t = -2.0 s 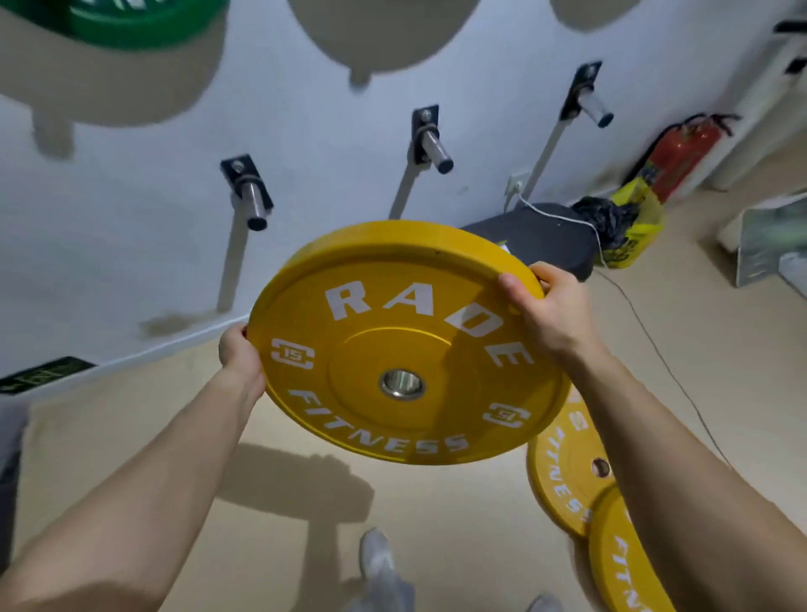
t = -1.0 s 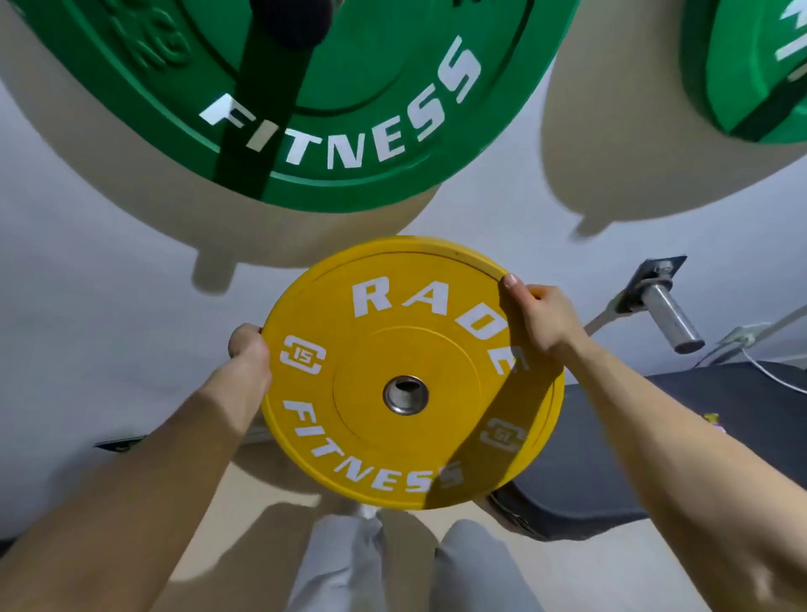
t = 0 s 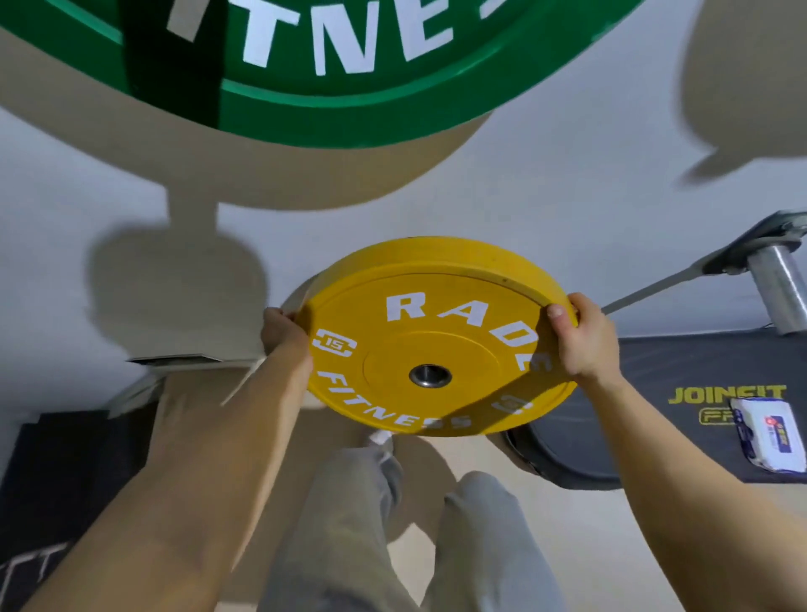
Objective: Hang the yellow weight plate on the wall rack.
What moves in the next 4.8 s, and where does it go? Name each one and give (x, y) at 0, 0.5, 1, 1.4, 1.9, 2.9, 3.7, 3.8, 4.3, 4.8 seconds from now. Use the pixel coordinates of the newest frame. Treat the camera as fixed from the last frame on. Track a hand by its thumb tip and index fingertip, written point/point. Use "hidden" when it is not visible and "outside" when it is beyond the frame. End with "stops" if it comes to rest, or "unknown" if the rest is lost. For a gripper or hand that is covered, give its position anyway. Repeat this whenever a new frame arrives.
yellow weight plate: (431, 350) (437, 328) (445, 296) (450, 279) (449, 286) (441, 289) (442, 294) (441, 295) (440, 300) (433, 288)
left hand: (274, 314)/(296, 312) (302, 309)/(336, 316) (301, 278)/(334, 294) (302, 274)/(328, 300) (343, 255)/(316, 264) (295, 312)/(303, 267) (325, 243)/(305, 266) (321, 246)/(300, 268) (288, 272)/(348, 312) (304, 266)/(341, 285)
right hand: (552, 304)/(553, 316) (561, 315)/(498, 328) (546, 280)/(498, 292) (541, 266)/(512, 294) (534, 275)/(548, 273) (515, 296)/(539, 248) (481, 306)/(485, 243) (473, 306)/(477, 241) (501, 283)/(471, 303) (511, 258)/(517, 295)

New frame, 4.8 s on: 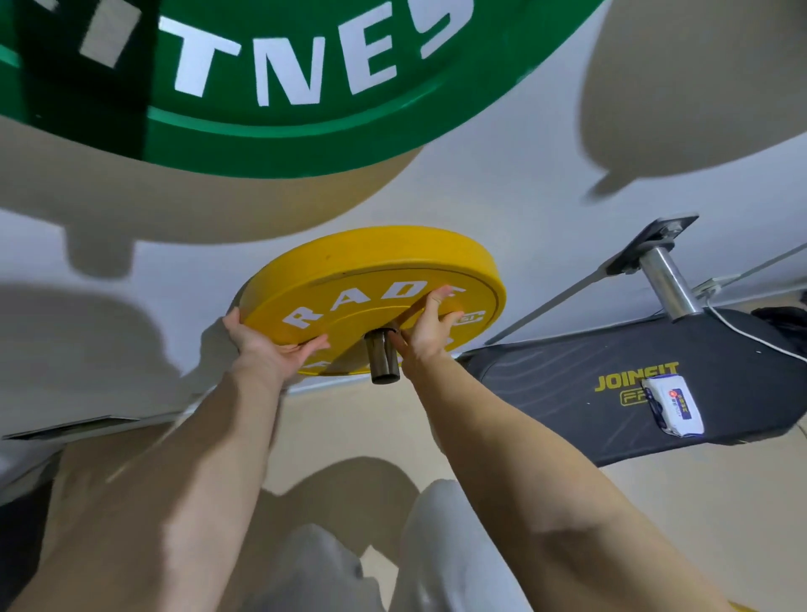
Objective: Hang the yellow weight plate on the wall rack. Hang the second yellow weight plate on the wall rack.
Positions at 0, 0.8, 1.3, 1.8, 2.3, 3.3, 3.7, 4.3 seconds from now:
yellow weight plate: (375, 309) (368, 292) (362, 271) stops
left hand: (242, 301)/(283, 317) (333, 431)/(328, 428) outside unknown
right hand: (456, 276)/(462, 310) (519, 361)/(524, 339) outside unknown

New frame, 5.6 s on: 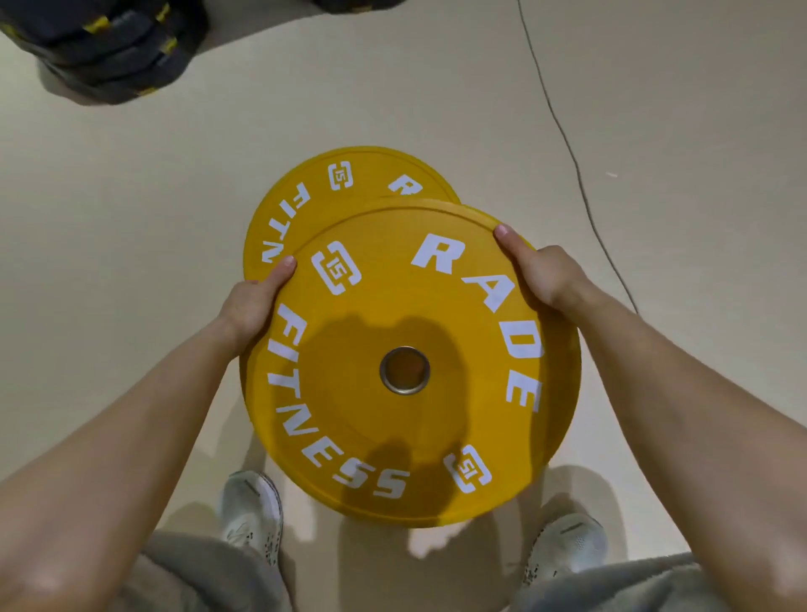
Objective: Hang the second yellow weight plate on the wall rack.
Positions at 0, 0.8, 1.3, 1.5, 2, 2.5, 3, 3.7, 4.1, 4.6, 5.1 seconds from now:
yellow weight plate: (407, 365) (349, 190) (348, 191) (365, 191) (362, 208) (173, 81) hidden hidden hidden outside outside
left hand: (292, 257)/(297, 290) (98, 51)/(190, 119) (179, 180)/(210, 181) (190, 175)/(223, 174) (187, 199)/(212, 191) outside unknown
right hand: (500, 225)/(517, 275) (510, 70)/(519, 129) (498, 57)/(504, 118) (539, 60)/(519, 136) (573, 155)/(559, 176) outside unknown

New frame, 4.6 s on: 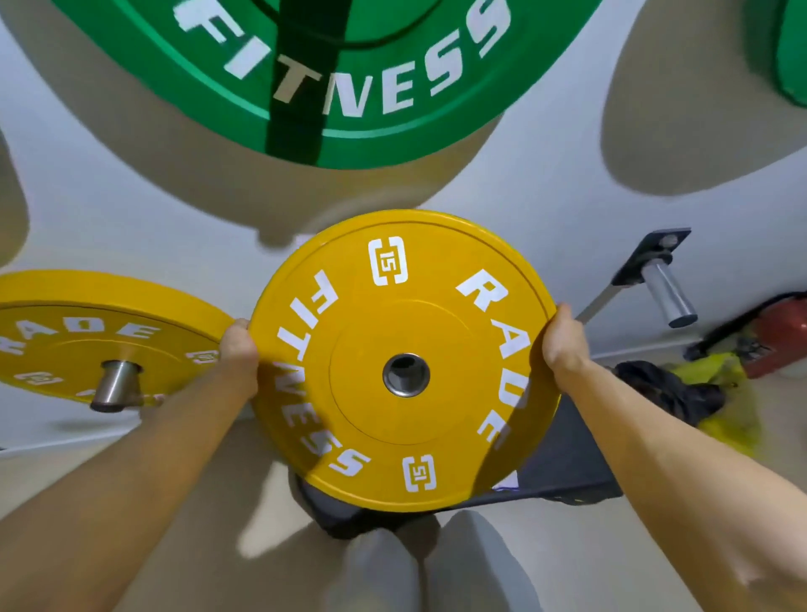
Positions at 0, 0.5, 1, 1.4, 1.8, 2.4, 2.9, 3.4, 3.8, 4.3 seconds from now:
yellow weight plate: (406, 366) (401, 363) (402, 357) (399, 338) (396, 304) stops
left hand: (252, 324)/(268, 331) (266, 342)/(277, 341) (261, 362)/(276, 358) (268, 341)/(301, 335) (282, 312)/(305, 303) (320, 292)/(312, 254) (321, 309)/(310, 265) (319, 320)/(295, 278) (329, 297)/(325, 245) (306, 317)/(302, 268)
right hand: (566, 314)/(551, 326) (531, 323)/(519, 333) (534, 334)/(524, 339) (524, 330)/(497, 330) (505, 299)/(483, 298) (491, 262)/(491, 267) (489, 263)/(492, 273) (469, 284)/(482, 249) (434, 277)/(427, 237) (474, 297)/(484, 285)

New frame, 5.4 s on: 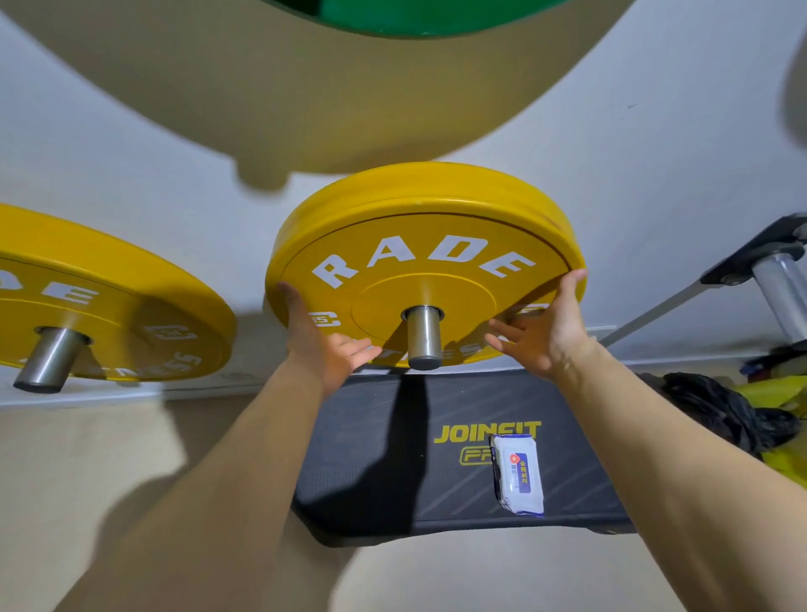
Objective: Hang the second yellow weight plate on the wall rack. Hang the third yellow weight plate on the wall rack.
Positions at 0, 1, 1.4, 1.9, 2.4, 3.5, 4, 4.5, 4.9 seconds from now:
yellow weight plate: (422, 278) (427, 287) (422, 305) (422, 305) (422, 305) hidden hidden hidden hidden
left hand: (283, 274)/(339, 311) (345, 366)/(340, 363) (316, 548)/(293, 462) unknown
right hand: (576, 266)/(520, 296) (551, 320)/(557, 331) (641, 431)/(632, 454) unknown

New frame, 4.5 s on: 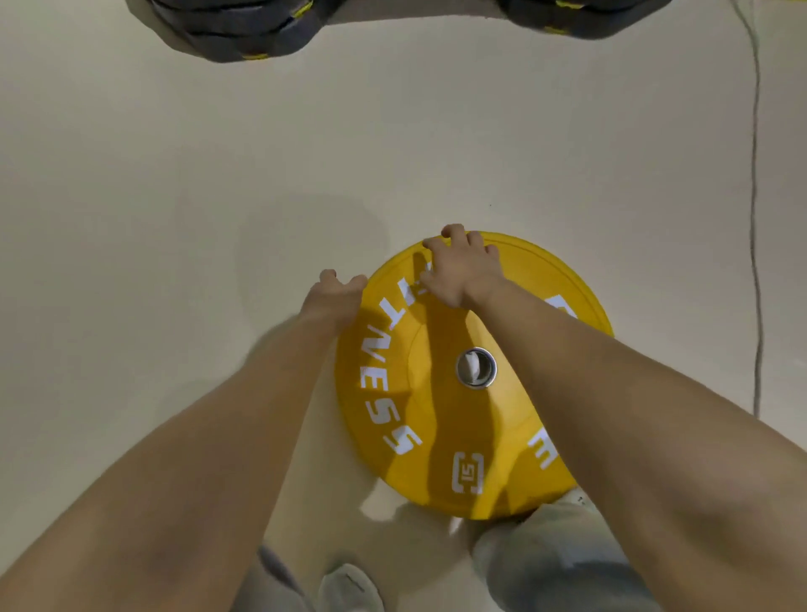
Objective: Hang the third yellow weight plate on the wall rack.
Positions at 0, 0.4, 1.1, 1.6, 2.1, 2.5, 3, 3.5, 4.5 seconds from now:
yellow weight plate: (475, 371) (473, 370) (489, 383) (734, 605) outside outside outside outside outside
left hand: (359, 275)/(332, 273) (342, 294)/(348, 309) (352, 292)/(362, 309) (612, 553)/(576, 553) outside outside (598, 558)/(499, 565) (699, 505)/(632, 502) (656, 599)/(610, 595)
right hand: (424, 271)/(429, 240) (388, 249)/(403, 253) (392, 251)/(401, 243) outside/(743, 471) outside outside outside (694, 460)/(646, 430) outside/(799, 611)

